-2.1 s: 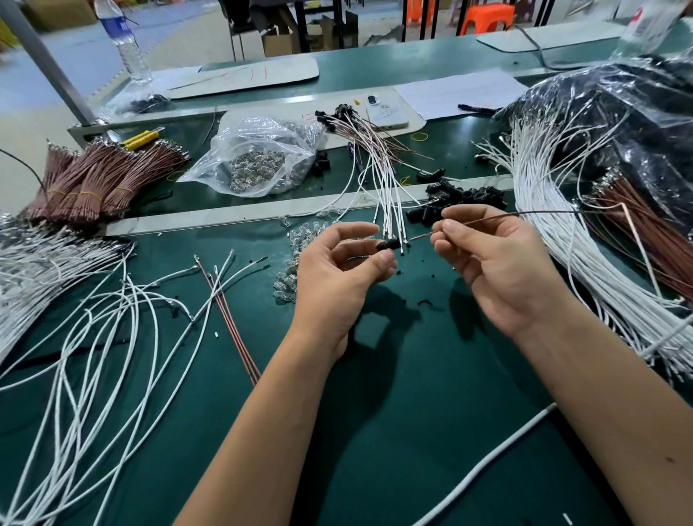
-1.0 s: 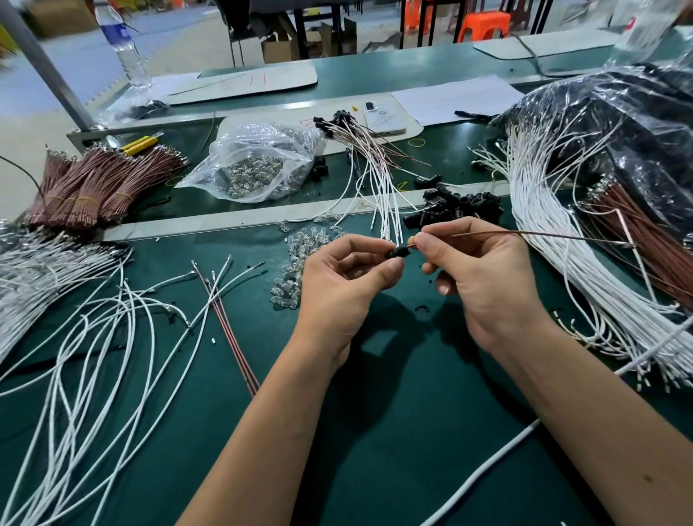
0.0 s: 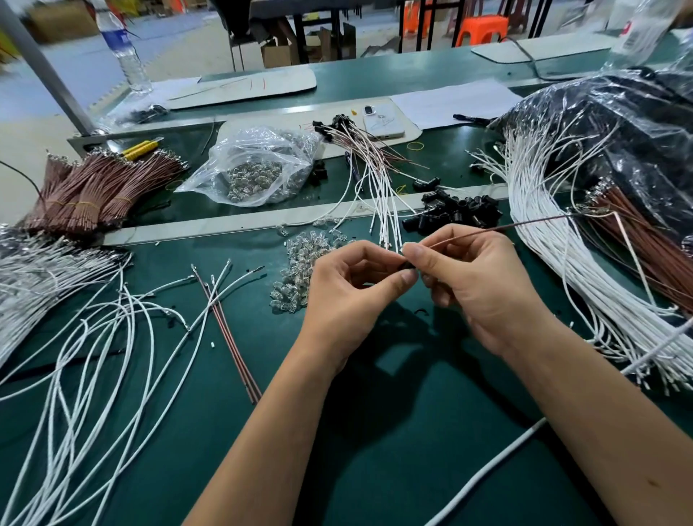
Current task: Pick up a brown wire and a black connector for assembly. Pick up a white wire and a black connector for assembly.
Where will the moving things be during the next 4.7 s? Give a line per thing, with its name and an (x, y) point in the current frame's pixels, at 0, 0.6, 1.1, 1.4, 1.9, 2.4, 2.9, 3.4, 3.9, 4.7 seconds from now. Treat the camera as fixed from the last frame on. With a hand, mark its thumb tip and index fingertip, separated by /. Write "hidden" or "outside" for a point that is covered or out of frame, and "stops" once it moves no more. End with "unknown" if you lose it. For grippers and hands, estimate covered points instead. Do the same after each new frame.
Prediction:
small black connector: (405, 266) (395, 269) (371, 252) (331, 236) (243, 223) hidden hidden hidden hidden hidden
brown wire: (498, 228) (465, 224) (371, 245) (310, 227) (314, 286) (145, 391) (178, 375) (213, 357) (380, 327) (319, 362)
white wire: (161, 377) (161, 377) (161, 377) (161, 377) (161, 377) (161, 377) (186, 411) (271, 233) (383, 256) (434, 178)
left hand: (415, 278)/(405, 271) (416, 280)/(393, 264) (382, 246)/(368, 242) (333, 229)/(326, 229) (240, 209)/(230, 213) (148, 265)/(139, 271) (145, 329)/(155, 315) (282, 296)/(266, 284) (386, 217)/(368, 217) (361, 262)/(359, 245)
right hand: (407, 251)/(417, 259) (418, 226)/(391, 243) (375, 272)/(381, 281) (379, 294)/(389, 307) (379, 337)/(396, 346) (199, 323)/(232, 332) (204, 333)/(205, 325) (289, 166)/(289, 183) (383, 282)/(384, 303) (428, 244)/(428, 227)

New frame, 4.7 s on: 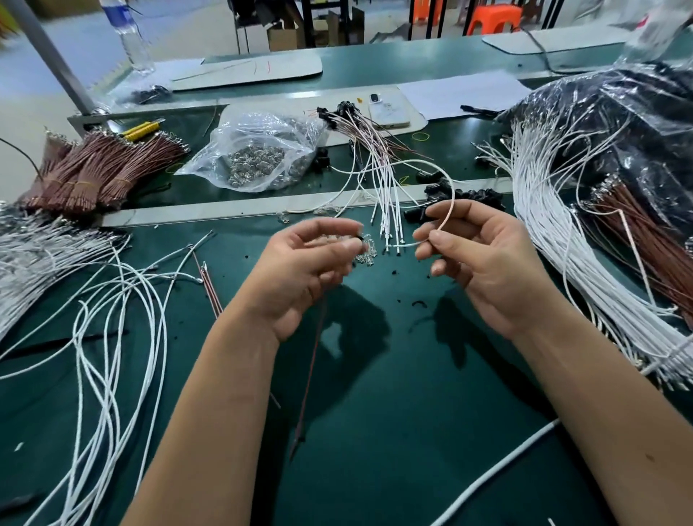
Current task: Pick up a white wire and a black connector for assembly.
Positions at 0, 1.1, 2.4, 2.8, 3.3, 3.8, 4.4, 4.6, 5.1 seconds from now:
small black connector: hidden (386, 263) (389, 257) (385, 251) (397, 255) (401, 242) stops
brown wire: (315, 349) (316, 333) hidden (304, 354) (315, 352) (325, 350) (331, 340) (332, 337) (337, 330)
white wire: (439, 168) (438, 174) (445, 205) (449, 197) (454, 216) (473, 215) (474, 218) stops
left hand: (361, 251)/(360, 234) (378, 271)/(382, 263) (383, 261)/(386, 255) (384, 251)/(383, 247) (396, 260)/(386, 241) (395, 259)/(389, 243) (394, 251)/(391, 243) (397, 252)/(394, 247) (385, 240)/(396, 253)
right hand: (429, 236)/(430, 218) (420, 233)/(427, 219) (418, 238)/(427, 234) (408, 243)/(426, 235) (418, 238)/(426, 238) (421, 229)/(437, 235) (419, 233)/(435, 237) (420, 234)/(436, 236) (417, 232)/(432, 231)

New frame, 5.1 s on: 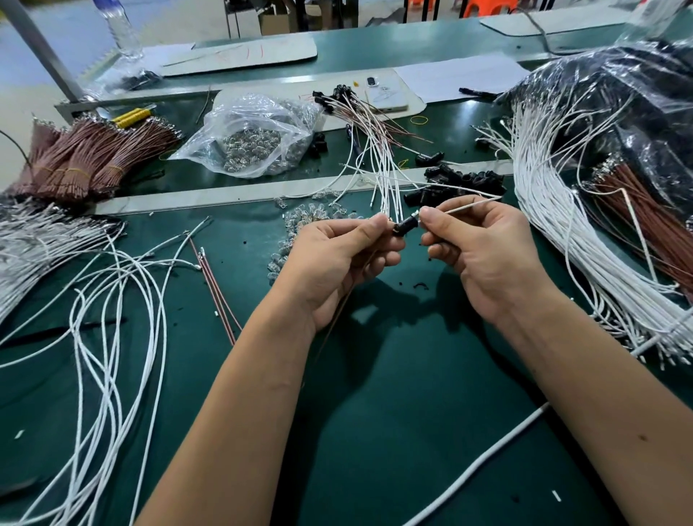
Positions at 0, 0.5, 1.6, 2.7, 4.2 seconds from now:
brown wire: (339, 312) (313, 337) hidden hidden hidden
white wire: (483, 194) (483, 200) (503, 196) (512, 194) (511, 189)
left hand: (387, 221)/(398, 233) (388, 240)/(394, 224) (396, 241)/(390, 228) (396, 247)/(388, 227) (385, 226)/(393, 228)
right hand: (418, 213)/(434, 212) (427, 210)/(432, 210) (416, 205)/(436, 214) (414, 207)/(433, 218) (415, 217)/(420, 210)

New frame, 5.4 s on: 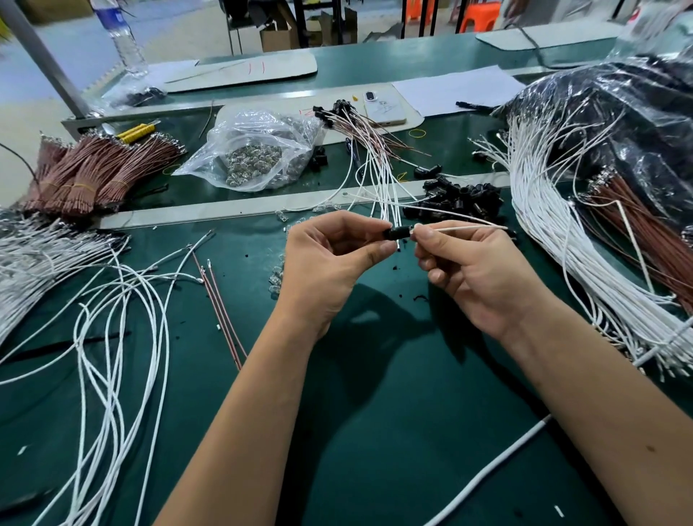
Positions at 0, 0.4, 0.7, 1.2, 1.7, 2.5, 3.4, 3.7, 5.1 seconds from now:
small black connector: (396, 233) (397, 232) (391, 227) (396, 230) (396, 232) (368, 213) (373, 219) (384, 228) (399, 234)
white wire: (498, 227) (501, 219) (504, 213) (502, 213) (502, 213) (507, 210) (502, 218) (506, 207) (503, 210)
left hand: (395, 253)/(387, 234) (393, 249)/(386, 232) (385, 245)/(380, 228) (393, 250)/(386, 232) (393, 252)/(385, 233) (377, 243)/(366, 218) (402, 236)/(370, 221) (400, 248)/(384, 233) (394, 251)/(390, 232)
right hand: (415, 236)/(412, 239) (417, 228)/(414, 234) (417, 227)/(416, 230) (414, 230)/(414, 233) (413, 228)/(412, 235) (421, 224)/(420, 233) (413, 221)/(412, 237) (432, 212)/(429, 222) (417, 223)/(418, 234)

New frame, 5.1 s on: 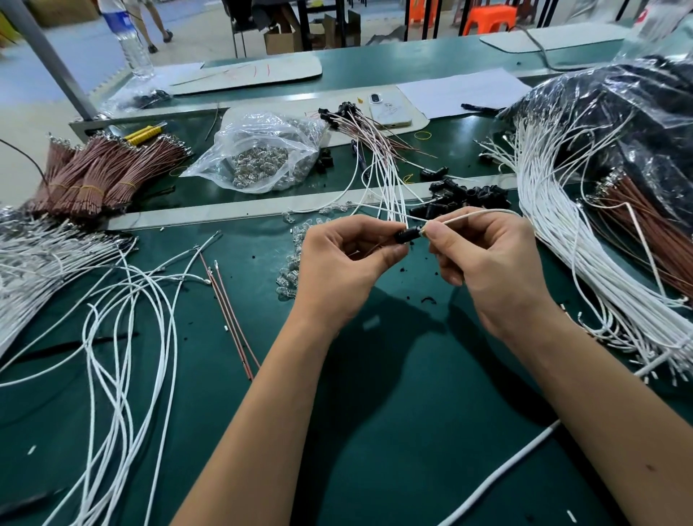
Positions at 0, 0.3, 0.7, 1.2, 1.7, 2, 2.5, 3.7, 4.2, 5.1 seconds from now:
small black connector: (407, 235) (408, 235) (406, 238) (413, 239) (421, 242) (426, 241) (425, 255) (436, 242) (420, 244) (410, 236)
brown wire: hidden hidden hidden hidden hidden (366, 298) (382, 364) (448, 375) (327, 390) hidden
left hand: (401, 253)/(398, 233) (405, 254)/(400, 234) (405, 257)/(401, 235) (417, 253)/(407, 247) (403, 243)/(410, 252) (399, 239)/(406, 234) (411, 257)/(414, 248) (415, 242)/(422, 241) (426, 261)/(412, 247) (407, 253)/(403, 241)
right hand: (425, 224)/(427, 236) (427, 223)/(428, 235) (423, 224)/(425, 236) (421, 229)/(418, 234) (427, 232)/(431, 240) (427, 230)/(435, 239) (422, 240)/(430, 248) (429, 233)/(419, 243) (422, 223)/(431, 235) (434, 218)/(439, 225)

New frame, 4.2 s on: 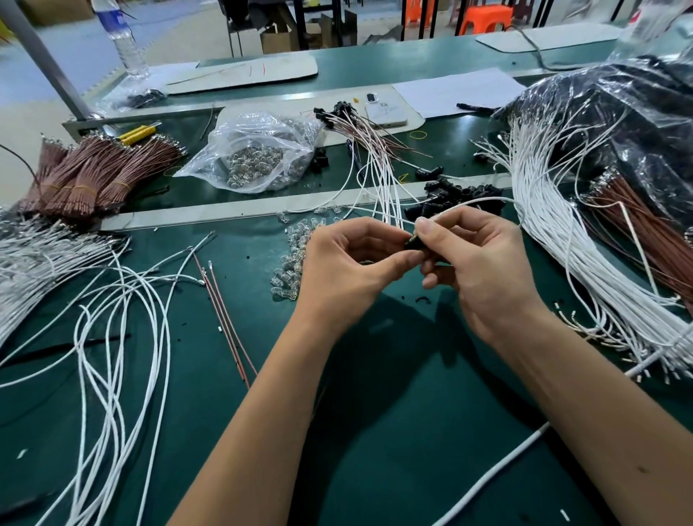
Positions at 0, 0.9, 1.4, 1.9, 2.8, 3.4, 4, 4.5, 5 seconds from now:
small black connector: (415, 243) (405, 236) (406, 240) (408, 239) (410, 240) (490, 191) (444, 217) (406, 240) (390, 229)
brown wire: (322, 390) hidden hidden hidden hidden (402, 250) (429, 326) (425, 365) (417, 345)
white wire: (509, 200) (518, 208) (511, 211) (508, 211) (506, 213) (377, 245) (384, 329) (409, 410) (400, 407)
left hand: (420, 261)/(407, 246) (402, 253)/(397, 240) (402, 256)/(402, 243) (407, 255)/(404, 242) (407, 256)/(402, 243) (375, 267)/(359, 265) (411, 307)/(397, 305) (428, 276)/(410, 274) (398, 247)/(386, 237)
right hand: (417, 223)/(425, 235) (428, 218)/(433, 224) (438, 209)/(419, 229) (432, 216)/(439, 230) (425, 213)/(434, 233) (502, 180)/(490, 190) (452, 194)/(445, 212) (409, 219)/(403, 237) (398, 247)/(386, 216)

